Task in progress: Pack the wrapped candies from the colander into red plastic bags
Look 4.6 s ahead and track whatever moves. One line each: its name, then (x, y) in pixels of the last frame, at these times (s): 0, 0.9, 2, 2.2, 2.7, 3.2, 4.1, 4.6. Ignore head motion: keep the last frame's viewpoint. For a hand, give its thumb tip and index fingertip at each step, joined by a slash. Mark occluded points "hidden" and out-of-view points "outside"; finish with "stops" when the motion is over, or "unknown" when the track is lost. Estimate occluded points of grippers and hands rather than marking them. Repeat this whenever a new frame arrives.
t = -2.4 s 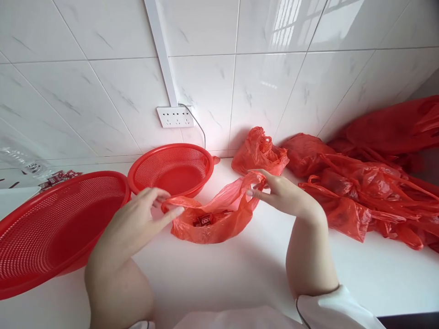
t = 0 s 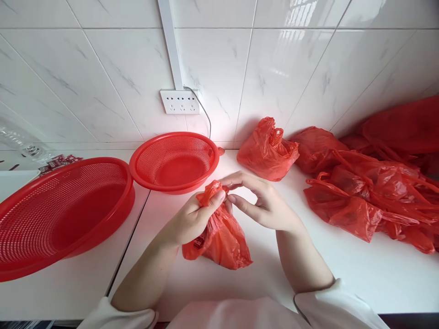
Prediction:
red plastic bag with candies: (218, 234) (218, 217) (229, 190) (242, 182) (237, 206) (238, 208) (240, 210) (397, 170)
left hand: (224, 192)/(230, 214) (212, 219)/(232, 221) (192, 179)/(181, 195) (183, 178)/(167, 193) (210, 212)/(207, 195) (236, 209)/(231, 204) (230, 204)/(229, 206) (204, 206)/(206, 203)
right hand: (234, 199)/(220, 188) (235, 186)/(222, 182) (267, 156)/(267, 163) (296, 151)/(296, 154) (272, 176)/(266, 162) (239, 205)/(233, 199) (247, 215)/(243, 211) (427, 169)/(413, 184)

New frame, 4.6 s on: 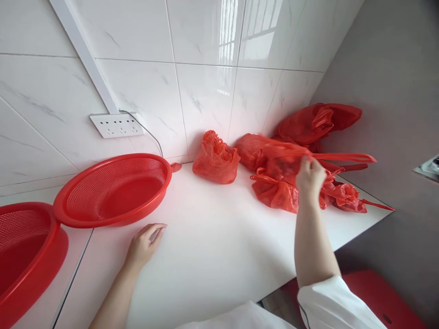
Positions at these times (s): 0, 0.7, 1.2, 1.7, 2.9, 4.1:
red plastic bag with candies: (287, 163) (301, 171) stops
red bag stuffed with spare bags: (215, 159) (215, 159) (209, 175) (200, 205) (214, 165) (215, 160)
red plastic bag: hidden hidden hidden hidden (300, 141) (181, 233)
left hand: (162, 232)/(165, 228) (161, 229)/(166, 226) (176, 222)/(174, 205) (206, 206)/(202, 189) (217, 168)/(219, 164) (140, 240)/(136, 232)
right hand: (303, 159)/(302, 169) (250, 166)/(248, 167) (207, 187)/(205, 185) (212, 191)/(213, 190) (341, 149)/(327, 134) (210, 184)/(207, 174)

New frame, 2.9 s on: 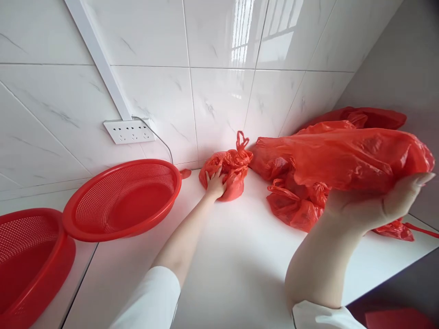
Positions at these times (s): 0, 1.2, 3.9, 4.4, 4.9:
red plastic bag: (350, 160) (191, 257) (191, 257) (186, 253) (174, 252)
left hand: (230, 177)/(232, 173) (145, 262)/(142, 250) unknown
right hand: (413, 174)/(391, 152) (225, 201)/(222, 188) outside (208, 259)/(203, 262) (194, 261)/(197, 260)

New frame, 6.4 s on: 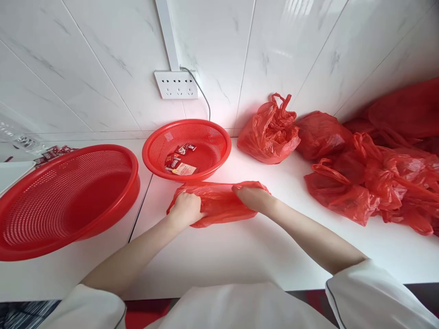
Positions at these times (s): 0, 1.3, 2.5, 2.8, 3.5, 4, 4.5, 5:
red plastic bag: (218, 204) (215, 211) (221, 214) stops
small red colander: (187, 150) (187, 150) (193, 144) (204, 144) (213, 144) (207, 142) (200, 141) (215, 142)
dark red candy with white print: hidden hidden hidden (206, 170) (222, 174) (228, 172) (232, 208) (232, 208)
pale pink packet with yellow tip: (184, 169) (184, 169) (190, 168) (197, 164) (204, 166) (200, 165) (198, 165) (205, 165)
left hand: (206, 209)/(195, 209) (206, 228)/(208, 193) (194, 190)/(202, 185) (200, 194)/(207, 188) (204, 196)/(211, 191) (201, 194)/(206, 187) (200, 192)/(206, 186) (206, 195)/(211, 188)
right hand: (242, 196)/(239, 202) (230, 226)/(218, 193) (217, 178)/(215, 182) (215, 176)/(217, 172) (221, 188)/(218, 165) (230, 175)/(230, 178) (226, 188)/(227, 190) (211, 183)/(206, 180)

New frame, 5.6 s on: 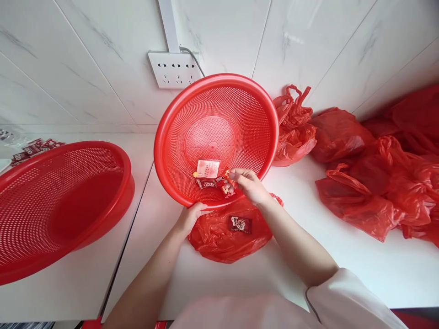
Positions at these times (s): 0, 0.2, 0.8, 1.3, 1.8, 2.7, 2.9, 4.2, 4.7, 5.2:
small red and orange candy: (229, 175) (229, 174) (226, 175) (227, 174) (227, 177) (225, 221) stops
red and gold candy: (228, 189) (229, 189) (227, 191) (227, 190) (227, 189) (230, 179) (232, 181) (251, 236) stops
red and white patterned candy: (220, 181) (220, 181) hidden hidden hidden (221, 185) (221, 183) (225, 180) (227, 182) (233, 183)
right hand: (229, 174)/(229, 183) (230, 174)/(230, 182) (226, 180)/(224, 169) (226, 180)/(228, 170) (226, 177)/(225, 174) (226, 181)/(222, 179) (234, 171)/(223, 174) (237, 194)/(232, 196) (225, 186)/(222, 187) (232, 188)/(225, 179)

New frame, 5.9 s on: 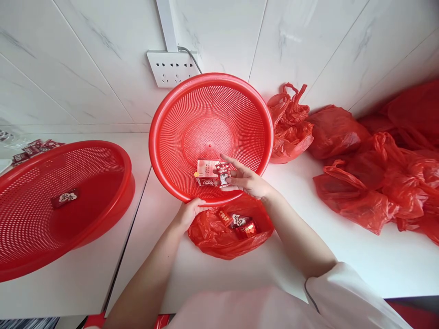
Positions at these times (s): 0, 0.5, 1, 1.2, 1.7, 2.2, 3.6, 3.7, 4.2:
red and white patterned candy: (224, 175) (222, 176) (248, 210) stops
dark red candy with white lettering: (208, 182) (207, 183) (207, 182) (207, 183) (211, 189) (224, 173) (227, 225) stops
pale pink packet with yellow tip: (207, 168) (206, 168) (208, 168) (207, 168) (209, 169) (208, 170) (208, 171) (209, 170) (208, 190)
right hand: (229, 180)/(222, 156) (229, 184)/(220, 174) (248, 174)/(246, 178) (227, 177)/(226, 173) (215, 192)/(210, 188) (227, 173)/(222, 169) (222, 180)/(218, 175) (216, 184)/(213, 168) (216, 196)/(210, 190)

